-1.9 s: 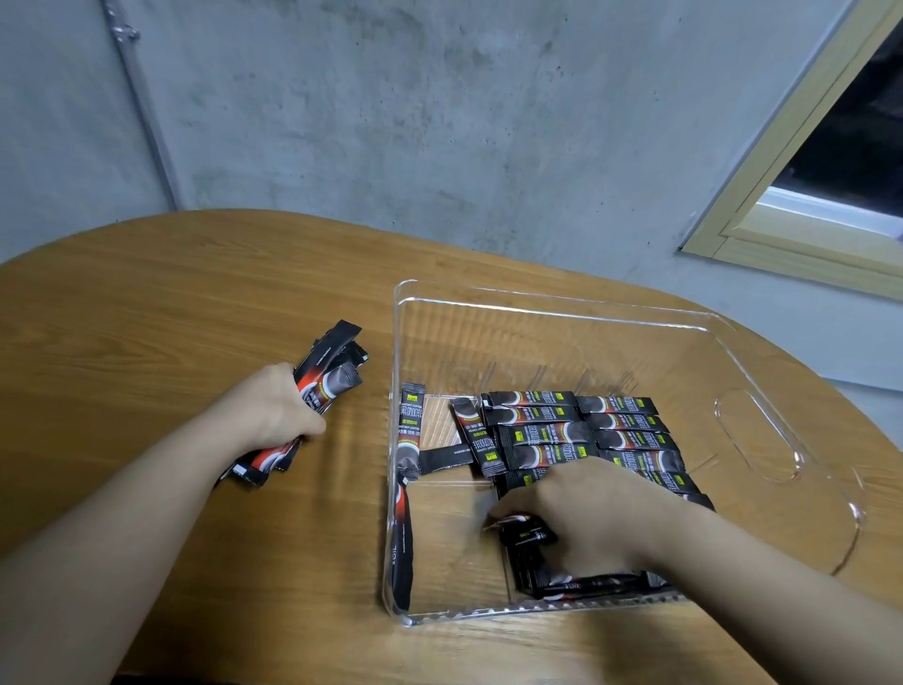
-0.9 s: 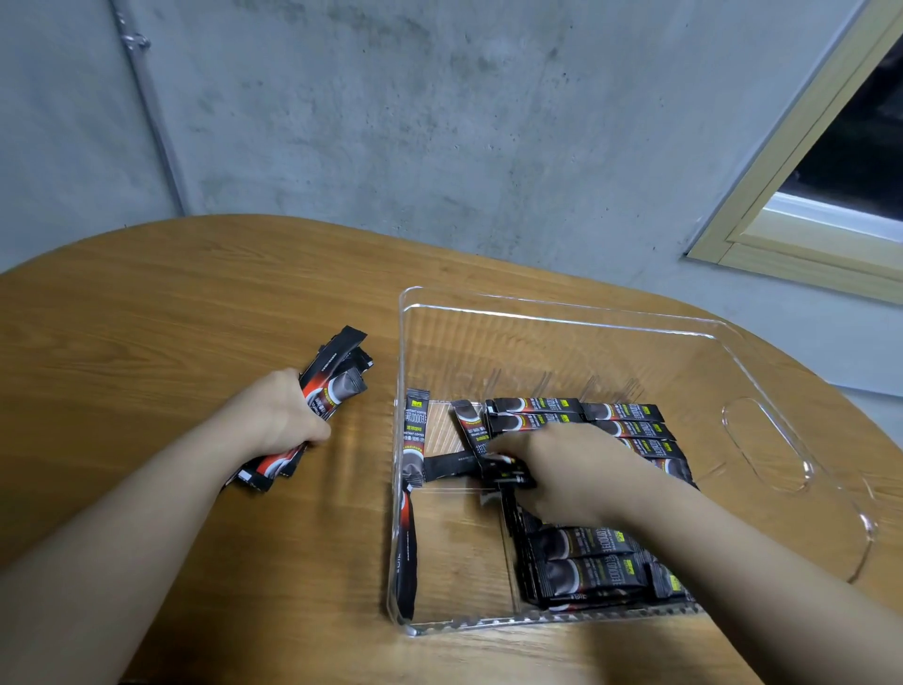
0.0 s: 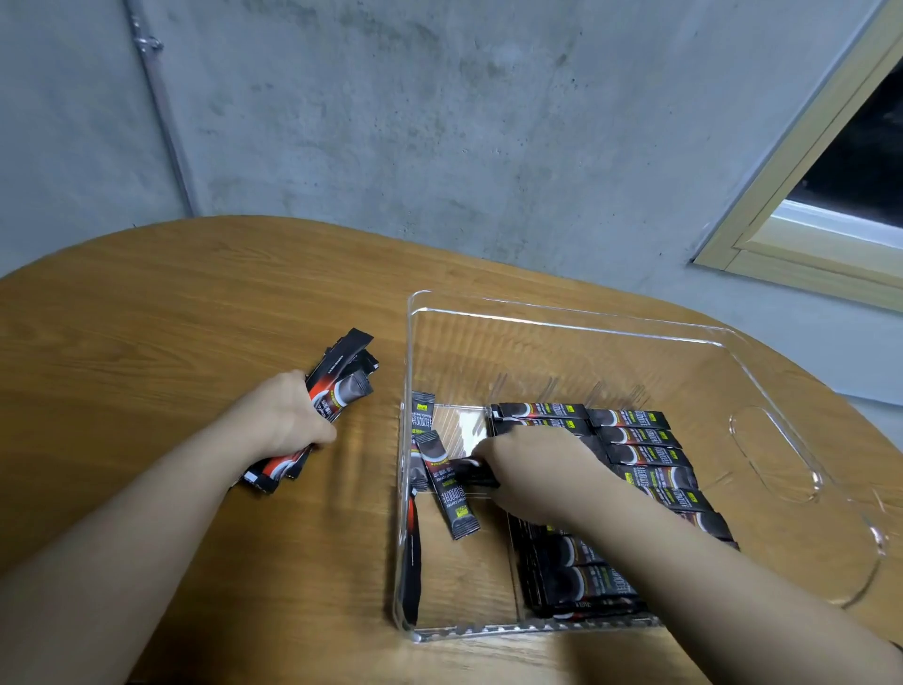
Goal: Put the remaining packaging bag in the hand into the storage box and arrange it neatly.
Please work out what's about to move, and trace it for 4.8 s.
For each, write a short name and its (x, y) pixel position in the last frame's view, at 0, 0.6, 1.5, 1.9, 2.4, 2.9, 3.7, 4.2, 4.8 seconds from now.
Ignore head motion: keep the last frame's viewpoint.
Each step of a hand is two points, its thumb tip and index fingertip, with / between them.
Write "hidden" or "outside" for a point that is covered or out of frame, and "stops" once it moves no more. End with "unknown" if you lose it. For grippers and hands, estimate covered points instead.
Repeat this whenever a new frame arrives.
small bunch of black coffee stick packets: (477, 472) (439, 437) (449, 416) (435, 406) (510, 432) (490, 440) (491, 415) (508, 444) (523, 489)
right hand: (491, 469)/(488, 461) (461, 433)/(462, 436) (460, 437)/(464, 423) (453, 412)/(449, 404) (525, 460)/(532, 460) (501, 460)/(507, 459) (509, 439)/(519, 437) (517, 479)/(533, 469) (533, 522)/(544, 519)

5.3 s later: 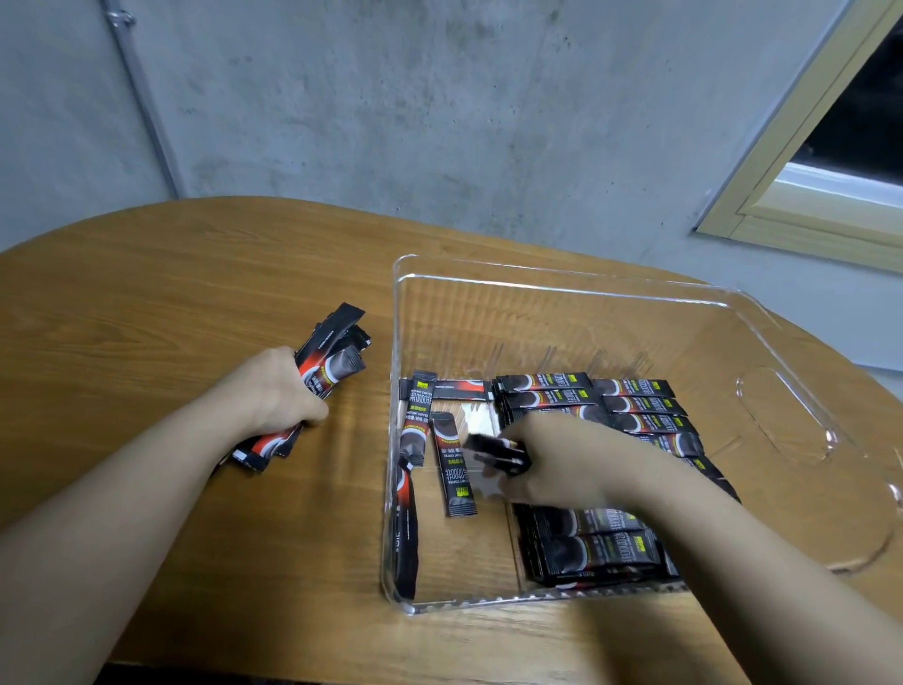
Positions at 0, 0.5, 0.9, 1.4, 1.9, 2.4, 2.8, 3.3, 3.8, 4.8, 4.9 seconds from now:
small bunch of black coffee stick packets: (499, 455) (436, 387) (436, 418) (445, 421) (442, 430) (431, 428) (444, 426) (443, 480) (439, 505) (449, 435) (450, 434)
black coffee stick packet: (453, 465) (453, 465) (453, 465) (453, 465) (461, 502) (442, 450) (428, 412) (447, 421) stops
black coffee stick packet: (416, 419) (415, 422) (419, 435) (432, 433) (443, 404) stops
black coffee stick packet: (405, 532) (405, 532) (405, 532) (405, 532) (405, 532) (405, 532) (405, 532) (406, 533) (422, 535) (437, 448) (437, 448)
left hand: (319, 418)/(305, 392) (318, 413)/(306, 391) (318, 418)/(304, 392) (320, 418)/(305, 389) (319, 419)/(307, 391) (322, 417)/(306, 386) (303, 417)/(291, 382) (305, 416)/(287, 386) (308, 417)/(288, 383) stops
right hand: (498, 482)/(526, 480) (437, 404)/(421, 384) (432, 426)/(418, 410) (432, 437)/(432, 405) (425, 465)/(471, 437) (424, 441)/(453, 432) (457, 425)/(463, 416) (425, 505)/(403, 474) (429, 522)/(420, 489) (439, 459)/(462, 431) (432, 465)/(460, 428)

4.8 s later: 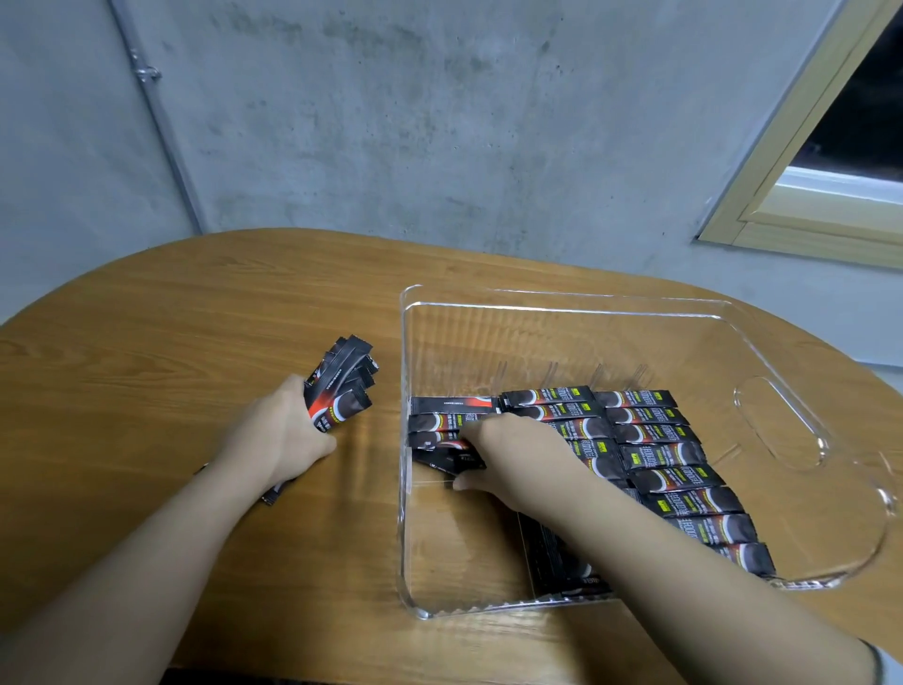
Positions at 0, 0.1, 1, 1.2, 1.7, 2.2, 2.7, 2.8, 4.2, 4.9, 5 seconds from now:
small bunch of black coffee stick packets: (457, 451) (458, 450) (443, 485) (447, 491) (453, 466) (456, 487) (460, 510) (460, 532) (455, 466) (454, 430) (442, 439)
black coffee stick packet: hidden hidden (458, 543) (446, 526) (456, 541) stops
black coffee stick packet: hidden hidden hidden hidden (442, 498) (447, 524) (448, 509) stops
black coffee stick packet: hidden hidden hidden hidden hidden hidden hidden (450, 557) (472, 583) stops
right hand: (448, 474)/(470, 446) (442, 480)/(467, 443) (441, 535)/(462, 496) (457, 536)/(457, 506) (445, 508)/(475, 488) (450, 532)/(483, 510) (445, 533)/(454, 498) (447, 561)/(453, 524) (467, 476)/(462, 465) (463, 436)/(451, 433) (467, 435)/(428, 424)

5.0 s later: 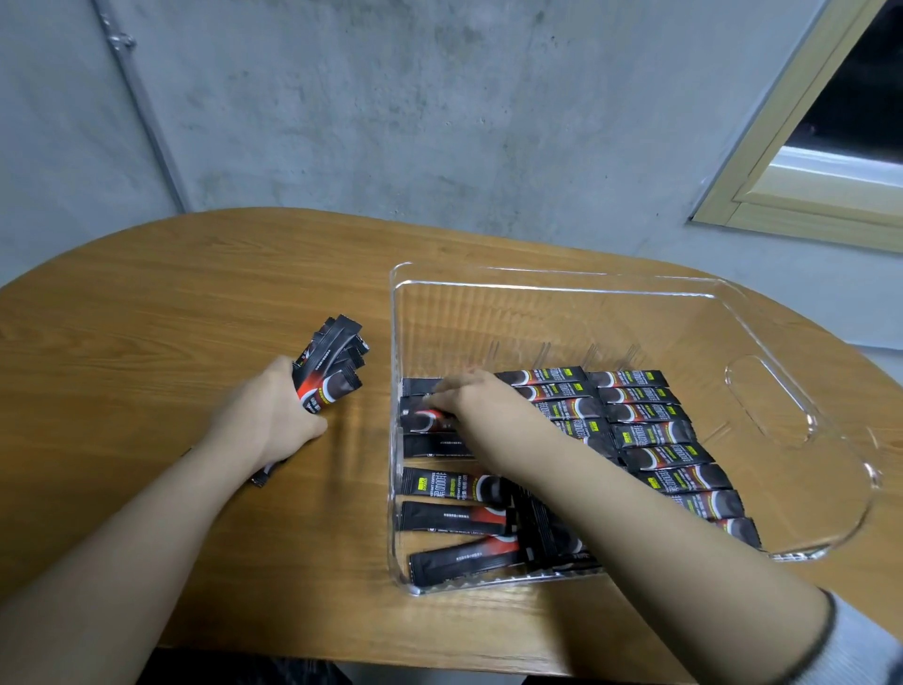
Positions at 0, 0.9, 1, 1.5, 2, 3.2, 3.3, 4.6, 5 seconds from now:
small bunch of black coffee stick packets: (435, 419) (443, 480) (443, 482) (450, 510) (456, 524) (450, 571) (450, 572) (459, 567) (459, 567)
black coffee stick packet: (464, 561) (464, 561) (464, 561) (462, 561) (439, 542) (453, 535) stops
right hand: (460, 416)/(420, 405) (453, 479)/(445, 466) (449, 485)/(439, 463) (449, 538)/(461, 507) (457, 538)/(443, 497) (447, 538)/(451, 548) (449, 535)/(461, 546) (458, 489)/(444, 453) (447, 478)/(422, 465)

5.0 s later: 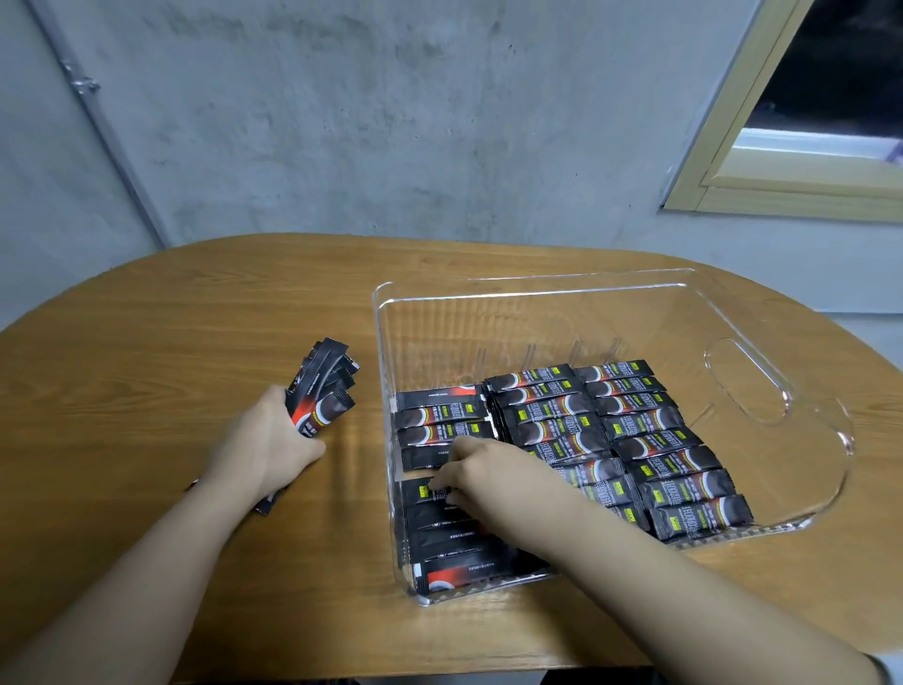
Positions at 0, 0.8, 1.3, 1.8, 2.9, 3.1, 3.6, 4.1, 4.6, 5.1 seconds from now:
right hand: (447, 487)/(421, 477) (480, 470)/(461, 474) (460, 512)/(449, 493) (458, 541)/(446, 514) (459, 561)/(463, 543) (464, 569)/(466, 539) (461, 571)/(467, 538) (457, 500)/(446, 472) (453, 474)/(449, 457) (464, 457)/(441, 434)

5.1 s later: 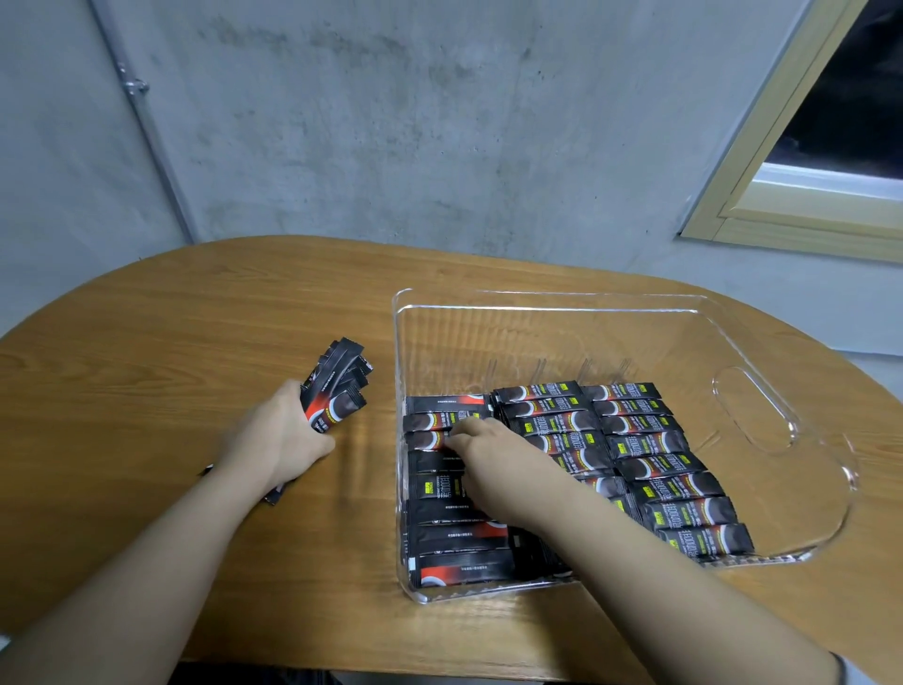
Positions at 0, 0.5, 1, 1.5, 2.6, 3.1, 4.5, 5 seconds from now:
large bunch of black coffee stick packets: (309, 417) (310, 416) (272, 411) (320, 378) (297, 411) (308, 415) (288, 428) (288, 430)
black coffee stick packet: hidden hidden (287, 403) (341, 383) (443, 402) stops
black coffee stick packet: hidden hidden hidden hidden hidden (405, 338) (446, 415) (439, 422)
left hand: (326, 439)/(307, 401) (327, 442)/(308, 402) (305, 429)/(297, 396) (342, 419)/(331, 358) (323, 442)/(313, 390) (336, 449)/(344, 395) (318, 459)/(318, 401) (318, 462)/(320, 404)
right hand: (468, 463)/(447, 440) (453, 450)/(433, 407) (437, 359)/(424, 348) (380, 345)/(414, 373) (472, 373)/(496, 398) (442, 317)/(445, 324) (471, 415)/(483, 392) (456, 416)/(450, 407)

